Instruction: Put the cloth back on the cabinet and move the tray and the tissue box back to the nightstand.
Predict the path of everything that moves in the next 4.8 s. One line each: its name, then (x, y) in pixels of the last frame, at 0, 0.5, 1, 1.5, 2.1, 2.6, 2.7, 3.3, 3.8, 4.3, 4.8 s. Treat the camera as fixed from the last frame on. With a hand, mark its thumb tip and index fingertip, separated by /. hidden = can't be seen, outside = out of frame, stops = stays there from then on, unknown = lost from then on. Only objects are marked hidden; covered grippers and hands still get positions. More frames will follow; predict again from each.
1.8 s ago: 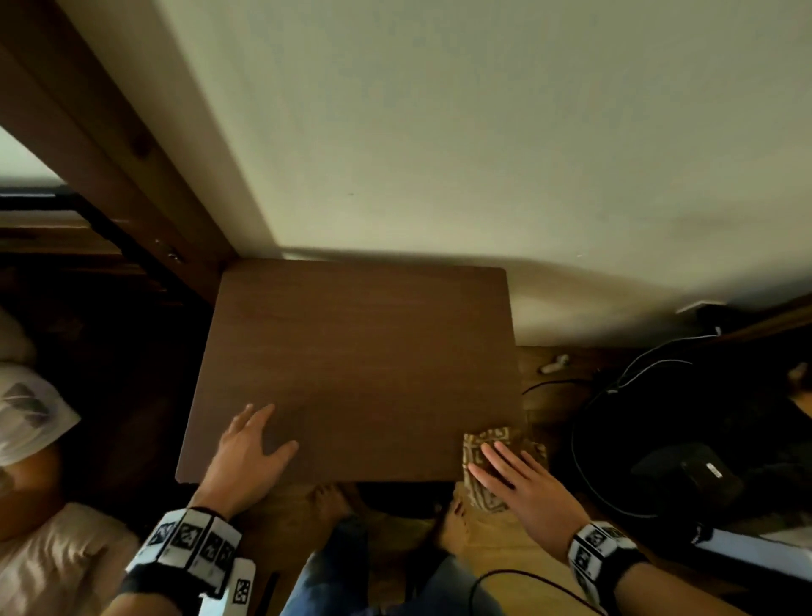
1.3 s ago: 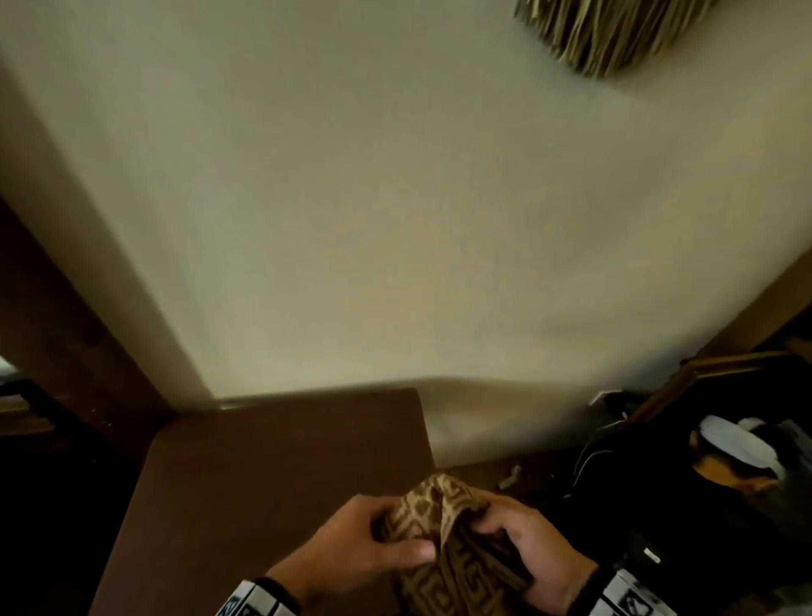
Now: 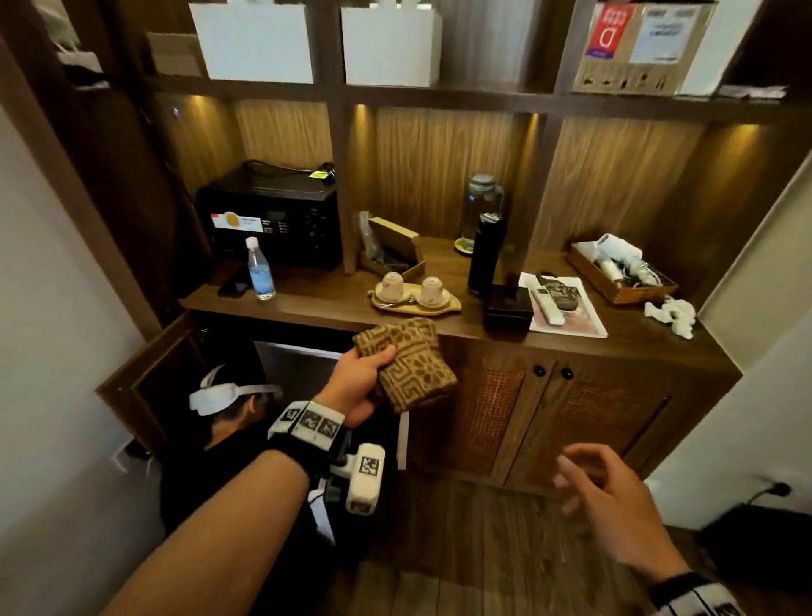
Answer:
brown patterned cloth: (406, 362) (343, 283) (317, 297) (331, 287) stops
dark wooden tissue box: (509, 309) (509, 309) (509, 309) (509, 309) (505, 307) (518, 301) (520, 294) (537, 298) (543, 298) (537, 300) (520, 290)
left hand: (395, 361)/(400, 352) (343, 273)/(338, 274) (319, 287)/(310, 291) (344, 274)/(325, 279) (496, 277)/(497, 296) (486, 291)/(490, 296) (448, 301)/(450, 304) (408, 312)/(405, 317) (409, 299)/(399, 302) (410, 303)/(400, 301) (408, 297)/(399, 293)

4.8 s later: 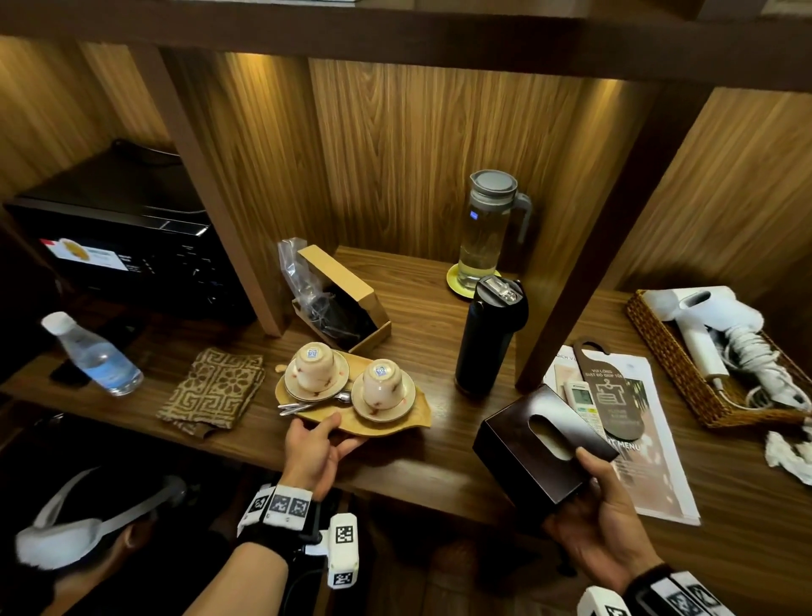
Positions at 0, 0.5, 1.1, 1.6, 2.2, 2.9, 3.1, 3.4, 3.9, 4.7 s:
leaf-shaped wooden tray with teacups: (351, 395) (293, 403) outside hidden hidden hidden hidden hidden hidden hidden
dark wooden tissue box: (543, 450) (528, 410) (255, 573) hidden hidden hidden hidden hidden hidden hidden
left hand: (342, 420)/(330, 407) (285, 437)/(258, 418) outside unknown
right hand: (574, 457)/(546, 439) (556, 402)/(517, 394) (270, 551)/(259, 566) unknown

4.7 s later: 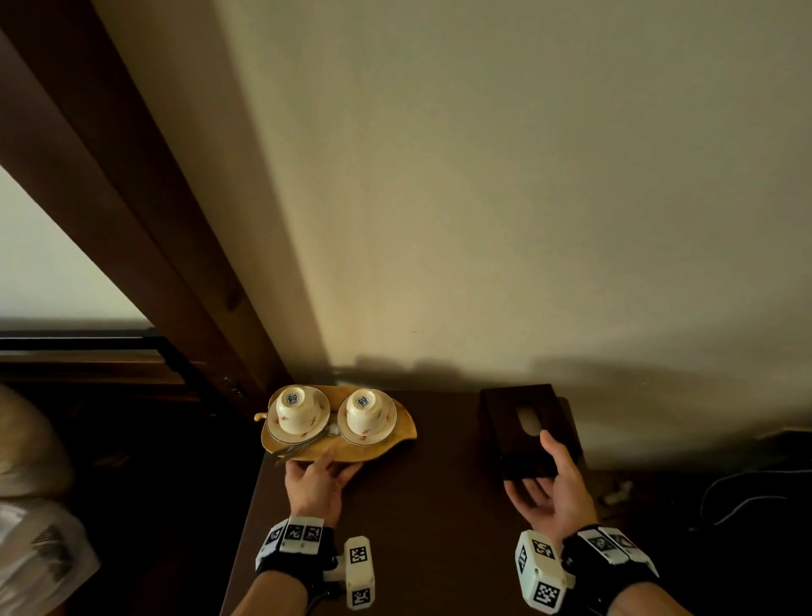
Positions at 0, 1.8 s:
left hand: (332, 451)/(315, 438) (343, 458)/(330, 462)
right hand: (536, 438)/(541, 451) (518, 445)/(524, 464)

